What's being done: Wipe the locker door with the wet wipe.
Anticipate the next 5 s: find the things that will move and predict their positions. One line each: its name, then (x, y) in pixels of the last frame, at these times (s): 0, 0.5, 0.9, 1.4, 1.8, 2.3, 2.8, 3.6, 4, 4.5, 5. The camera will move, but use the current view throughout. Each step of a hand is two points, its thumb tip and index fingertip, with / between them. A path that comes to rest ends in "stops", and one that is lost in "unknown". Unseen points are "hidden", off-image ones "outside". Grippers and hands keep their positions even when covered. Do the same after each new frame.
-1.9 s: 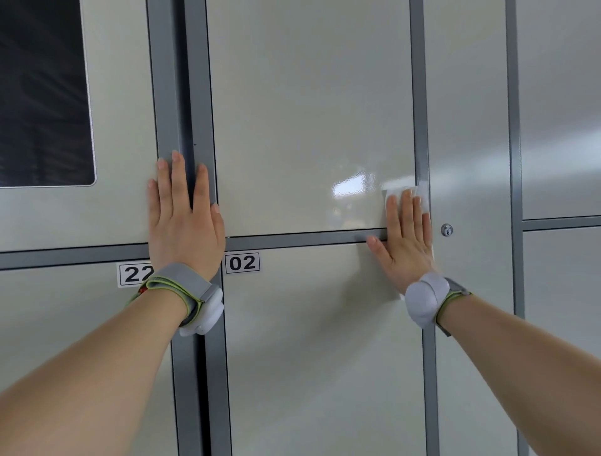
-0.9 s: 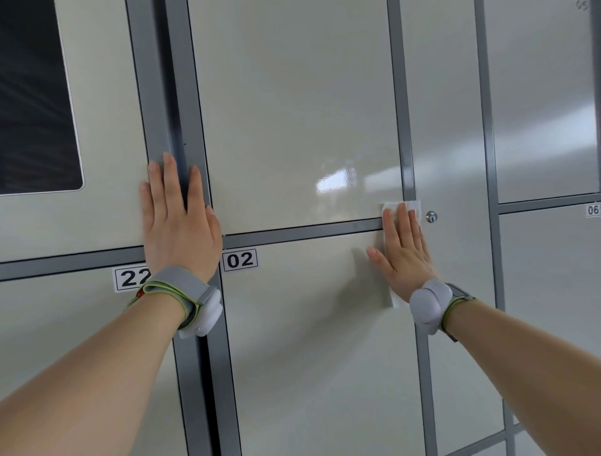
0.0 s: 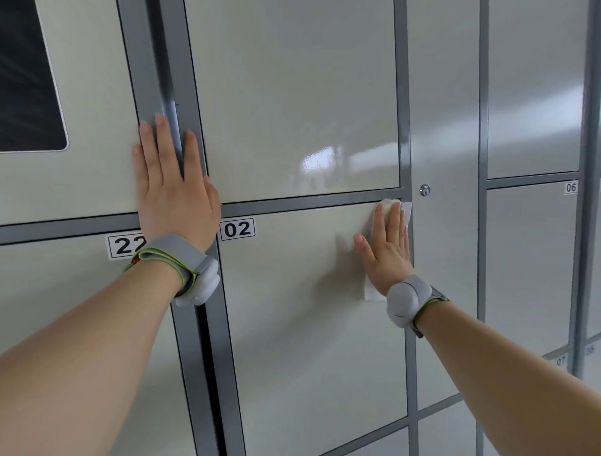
white wet wipe: (388, 250) (377, 225) (376, 234) (362, 244) (359, 226) (350, 237) (340, 251) (335, 240) (318, 253) (312, 227) (314, 230)
left hand: (199, 173)/(182, 128) (197, 174)/(183, 130) (205, 199)/(189, 158) (211, 224)/(193, 186) (213, 225)/(193, 185) (212, 227)/(193, 188) (211, 227)/(194, 188) (209, 229)/(193, 190) (209, 228)/(194, 189) (164, 235)/(135, 191) (160, 237)/(132, 198)
right hand: (352, 231)/(380, 201) (344, 214)/(365, 185) (344, 227)/(357, 193) (327, 247)/(332, 212) (324, 220)/(336, 186) (313, 238)/(317, 202) (304, 265)/(302, 227) (298, 243)/(300, 207) (277, 267)/(277, 227) (269, 232)/(273, 193) (273, 237)/(272, 200)

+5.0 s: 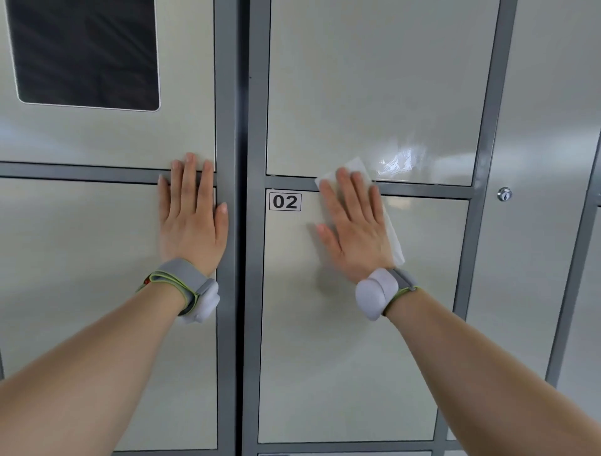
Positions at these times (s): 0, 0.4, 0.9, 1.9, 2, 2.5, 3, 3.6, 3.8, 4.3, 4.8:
white wet wipe: (361, 216) (332, 226) (329, 203) (319, 242) (321, 244) (309, 238) (305, 218) (310, 223) (305, 241) (313, 249) (318, 283)
left hand: (218, 197)/(202, 159) (218, 199)/(204, 160) (217, 200)/(204, 161) (215, 201)/(203, 162) (215, 201)/(203, 162) (213, 201)/(203, 162) (209, 204)/(203, 165) (207, 225)/(199, 186) (208, 227)/(200, 188) (207, 232)/(198, 192) (206, 236)/(198, 197)
right hand: (317, 215)/(325, 180) (284, 233)/(290, 196) (283, 205)/(292, 167) (273, 254)/(274, 213) (275, 256)/(276, 216) (264, 250)/(264, 209) (259, 220)/(266, 184) (270, 225)/(274, 190) (262, 250)/(262, 211) (270, 256)/(270, 219) (281, 302)/(270, 266)

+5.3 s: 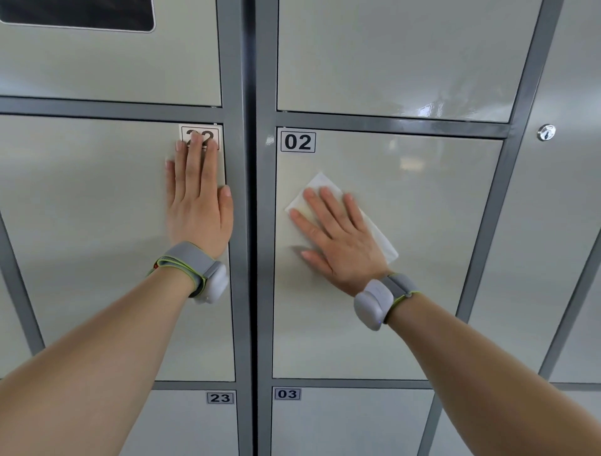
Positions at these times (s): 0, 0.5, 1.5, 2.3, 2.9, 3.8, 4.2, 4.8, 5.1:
white wet wipe: (342, 228) (363, 210) (393, 255) (425, 231) (435, 245) (467, 234) (456, 258) (436, 275) (442, 254)
left hand: (218, 181)/(202, 138) (234, 193)/(203, 156) (241, 204)/(206, 167) (240, 204)/(206, 168) (240, 205)/(206, 169) (241, 206)/(207, 171) (241, 207)/(207, 170) (240, 208)/(209, 173) (243, 215)/(212, 177)
right hand: (300, 242)/(296, 205) (322, 214)/(325, 180) (353, 262)/(353, 226) (387, 228)/(399, 193) (393, 242)/(416, 206) (418, 218)/(456, 193) (410, 246)/(447, 218) (393, 256)/(434, 235) (409, 233)/(450, 218)

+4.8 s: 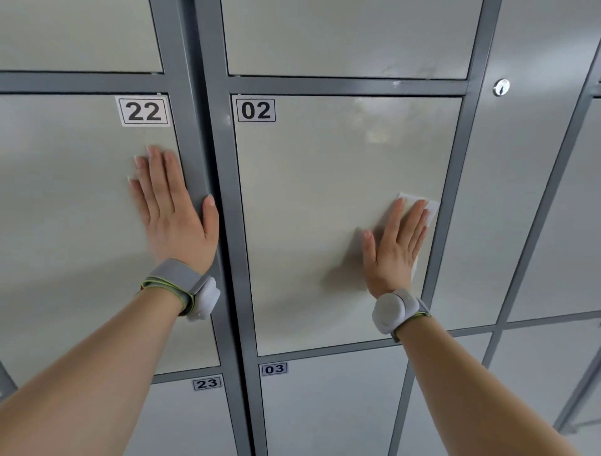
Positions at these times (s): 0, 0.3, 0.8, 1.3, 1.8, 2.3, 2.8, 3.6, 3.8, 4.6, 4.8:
white wet wipe: (407, 237) (411, 216) (385, 226) (370, 262) (346, 231) (323, 234) (314, 258) (294, 244) (284, 216) (266, 225) (267, 253)
left hand: (203, 188)/(161, 152) (206, 196)/(166, 156) (207, 198)/(170, 159) (206, 207)/(171, 160) (166, 176)/(133, 119) (170, 177)/(138, 124) (170, 179)/(141, 127) (172, 181)/(145, 131) stops
right hand: (366, 223)/(403, 198) (379, 198)/(416, 180) (354, 203)/(395, 185) (346, 232)/(387, 216) (320, 206)/(351, 179) (294, 207)/(334, 182) (286, 236)/(320, 210) (263, 226)/(297, 198) (253, 194)/(282, 161) (233, 214)/(255, 177) (233, 244)/(260, 209)

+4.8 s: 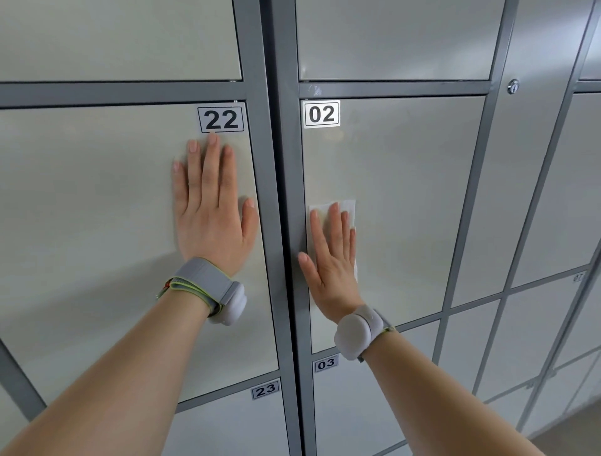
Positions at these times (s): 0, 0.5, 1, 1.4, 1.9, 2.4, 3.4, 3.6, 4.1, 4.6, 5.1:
white wet wipe: (333, 250) (327, 228) (327, 266) (326, 269) (327, 266) (334, 289) (362, 274) (364, 277) (383, 263) (390, 247) (409, 264)
left hand: (239, 191)/(218, 142) (238, 194)/(219, 146) (239, 202)/(221, 152) (241, 218)/(226, 170) (243, 226)/(228, 180) (244, 233)/(230, 189) (253, 240)/(234, 199) (256, 241)/(234, 203) (259, 241)/(235, 205) (261, 238)/(232, 205) (277, 233)/(231, 211)
right hand: (302, 245)/(317, 209) (296, 227)/(310, 188) (298, 265)/(311, 226) (294, 270)/(309, 230) (293, 259)/(314, 222) (304, 286)/(318, 250) (344, 258)/(366, 231) (351, 257)/(373, 234) (369, 243)/(387, 219) (370, 228)/(386, 200) (394, 240)/(418, 222)

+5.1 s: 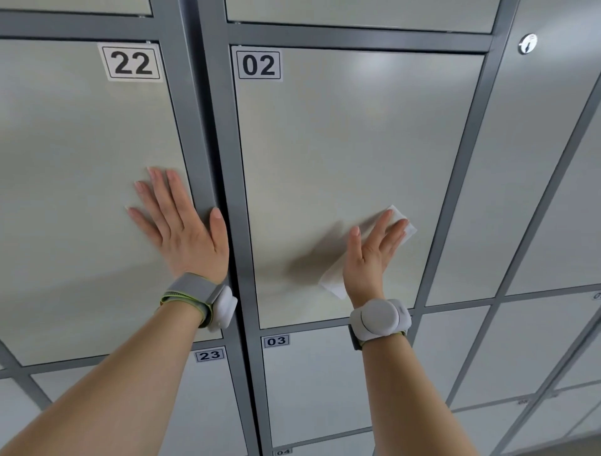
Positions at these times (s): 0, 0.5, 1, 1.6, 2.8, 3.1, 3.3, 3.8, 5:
white wet wipe: (369, 252) (386, 250) (409, 223) (411, 224) (373, 280) (374, 281) (368, 278) (356, 263) (313, 274)
left hand: (211, 200)/(163, 171) (219, 198)/(162, 173) (216, 201)/(160, 174) (217, 200)/(162, 175) (219, 211)/(171, 179) (219, 215)/(175, 180) (218, 219)/(176, 182) (175, 197)/(142, 146) (180, 199)/(150, 150)
right hand: (353, 223)/(389, 207) (367, 228)/(402, 209) (385, 199)/(416, 175) (386, 202)/(415, 176) (370, 293)/(388, 247) (372, 294)/(389, 248) (362, 285)/(390, 245) (351, 272)/(372, 241) (300, 281)/(324, 247)

